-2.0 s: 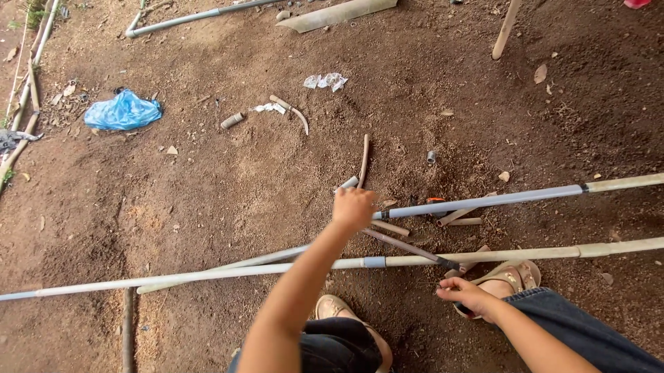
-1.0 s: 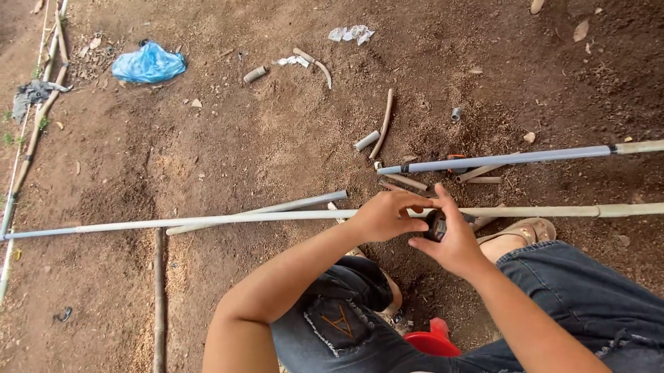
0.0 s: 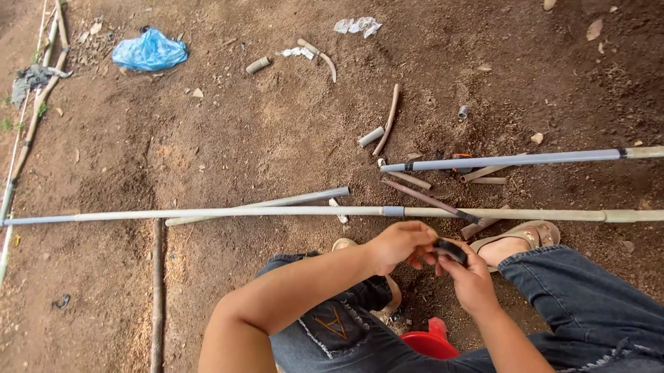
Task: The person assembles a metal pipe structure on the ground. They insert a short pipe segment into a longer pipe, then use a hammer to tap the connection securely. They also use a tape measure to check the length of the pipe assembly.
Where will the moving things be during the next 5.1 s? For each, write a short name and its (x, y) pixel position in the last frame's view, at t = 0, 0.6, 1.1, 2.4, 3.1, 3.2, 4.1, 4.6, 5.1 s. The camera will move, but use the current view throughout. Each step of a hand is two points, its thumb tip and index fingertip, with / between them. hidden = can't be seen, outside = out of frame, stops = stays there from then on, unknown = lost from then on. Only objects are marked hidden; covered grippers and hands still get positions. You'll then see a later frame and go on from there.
black tape roll: (450, 252) (445, 238) (439, 233) (420, 143) stops
grey-green pipe segment: (258, 205) (258, 205) (258, 205) (262, 206) (275, 177) (248, 184) (270, 189) (267, 193) (246, 210)
long blue pipe with black tape bands: (514, 160) (514, 160) (514, 160) (514, 160) (489, 164) (490, 167) (501, 175) stops
left hand: (433, 237)/(435, 243) (341, 166)/(335, 162) (316, 192)/(308, 179) (342, 193)/(342, 192) (392, 190)/(398, 175) (383, 198)/(386, 185) (378, 191)/(374, 178) (383, 191)/(380, 177) (389, 192)/(381, 184)
right hand: (442, 259)/(437, 249) (454, 234)/(442, 242) (432, 236)/(435, 239) (423, 148)/(428, 141) (416, 164)/(414, 159) (421, 168)/(419, 160) (432, 179)/(430, 166) (434, 184)/(429, 170) (414, 184)/(404, 171)

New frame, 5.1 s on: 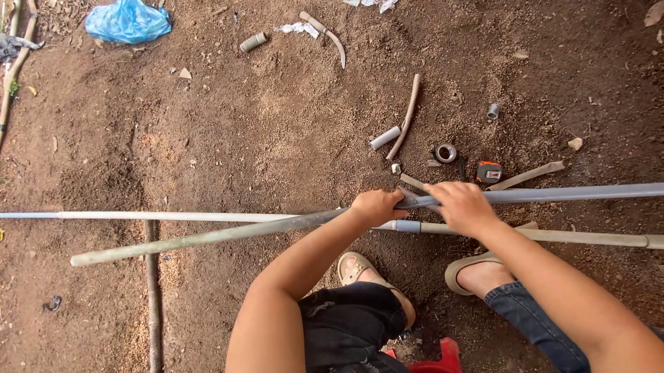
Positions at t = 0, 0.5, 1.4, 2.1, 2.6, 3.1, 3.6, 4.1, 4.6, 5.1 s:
grey-green pipe segment: (244, 231) (237, 211) (273, 210) (264, 220) (284, 229) (278, 215) (298, 219) (232, 193) (291, 203) (291, 209)
long blue pipe with black tape bands: (539, 195) (537, 202) (539, 218) (543, 204) (542, 208) (539, 203) (543, 190) (549, 189) (551, 190) (560, 189)
left hand: (408, 215)/(398, 202) (400, 223)/(393, 210) (372, 226)/(362, 214) (414, 222)/(395, 213) (413, 232)/(399, 219) (415, 221)/(402, 210) (403, 207)/(391, 196) (389, 214)/(374, 202) (402, 220)/(387, 207) (393, 148)/(386, 130)
right hand: (437, 205)/(424, 188) (407, 221)/(410, 206) (404, 236)/(406, 226) (414, 217)/(412, 207) (416, 222)/(413, 211) (422, 213)/(417, 202) (429, 197)/(424, 186) stops

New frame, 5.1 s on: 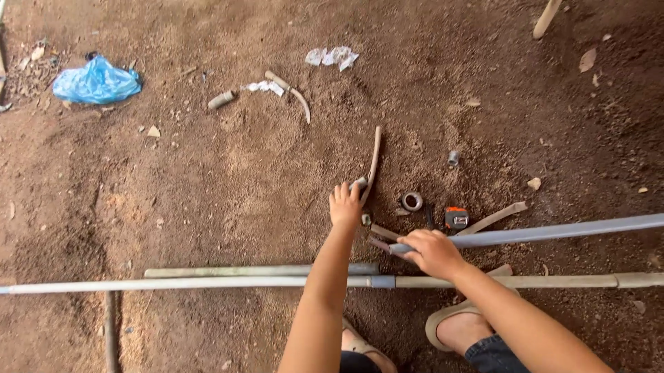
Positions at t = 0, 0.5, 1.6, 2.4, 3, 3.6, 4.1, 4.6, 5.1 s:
grey-green pipe segment: (261, 271) (261, 271) (261, 271) (259, 272) (263, 278) (278, 305) (254, 326) (243, 309) (242, 315)
long blue pipe with black tape bands: (529, 234) (530, 234) (541, 255) (535, 257) (554, 255) (555, 253) (559, 259) (563, 265) (571, 265)
short smooth grey pipe coupling: (357, 185) (374, 232) (393, 272) (347, 243) stops
left hand: (364, 200)/(356, 183) (368, 249)/(369, 233) (386, 286)/(386, 265) (387, 274)/(379, 260) (410, 278)/(403, 261) (416, 283)/(402, 269) (419, 291)/(401, 280) (425, 304)/(405, 289) (426, 297)/(411, 285)
right hand: (404, 253)/(399, 243) (408, 253)/(403, 242) (412, 281)/(412, 266) (408, 283)/(408, 264) (418, 279)/(417, 264) (417, 277)/(415, 260) (419, 282)/(410, 272) (424, 289)/(412, 276) (442, 302)/(452, 290)

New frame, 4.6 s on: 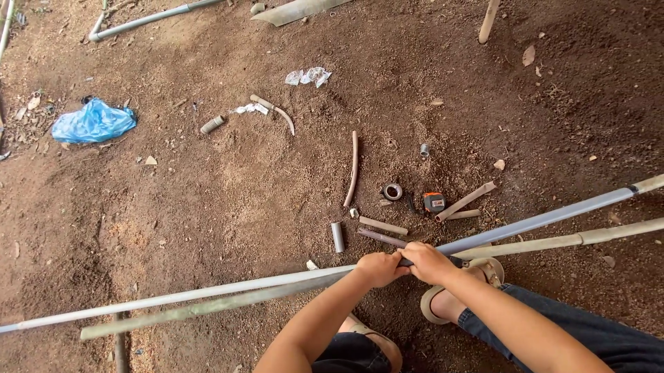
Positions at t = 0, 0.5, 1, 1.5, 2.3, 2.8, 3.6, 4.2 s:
grey-green pipe segment: (247, 299) (247, 305) (239, 304) (232, 330) (215, 294) (262, 250) (259, 263) (259, 263)
left hand: (410, 273)/(393, 265) (410, 266)/(397, 261) (417, 280)/(403, 264) (409, 277)/(398, 264) (394, 285)/(386, 271) (363, 258)/(363, 253) (337, 251)/(334, 237) outside
right hand: (411, 265)/(400, 255) (427, 273)/(436, 262) (420, 259)/(419, 262) (419, 256)/(420, 256) (408, 259)/(413, 256) (409, 262)/(411, 255) (449, 303)/(455, 292) (447, 343)/(464, 322)

